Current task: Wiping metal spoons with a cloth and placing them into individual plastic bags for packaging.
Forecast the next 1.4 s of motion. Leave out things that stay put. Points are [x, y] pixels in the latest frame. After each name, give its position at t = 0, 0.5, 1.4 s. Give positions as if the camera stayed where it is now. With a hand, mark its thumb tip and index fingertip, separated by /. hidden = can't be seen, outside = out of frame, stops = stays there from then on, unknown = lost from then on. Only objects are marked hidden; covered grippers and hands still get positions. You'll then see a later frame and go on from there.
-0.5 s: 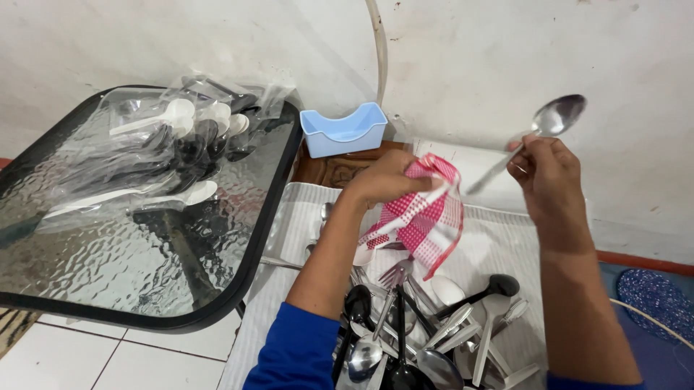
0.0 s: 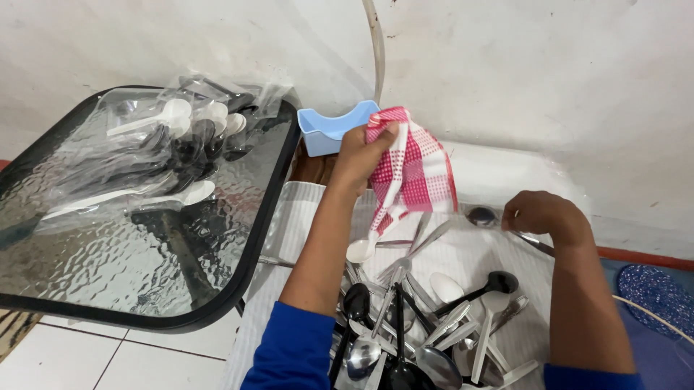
red and white checkered cloth: [412, 168] [391, 133] [383, 130]
left hand: [396, 125]/[398, 135] [361, 98]/[366, 108] [346, 96]/[354, 104]
right hand: [517, 223]/[507, 232] [441, 234]/[441, 232] [355, 275]/[356, 274]

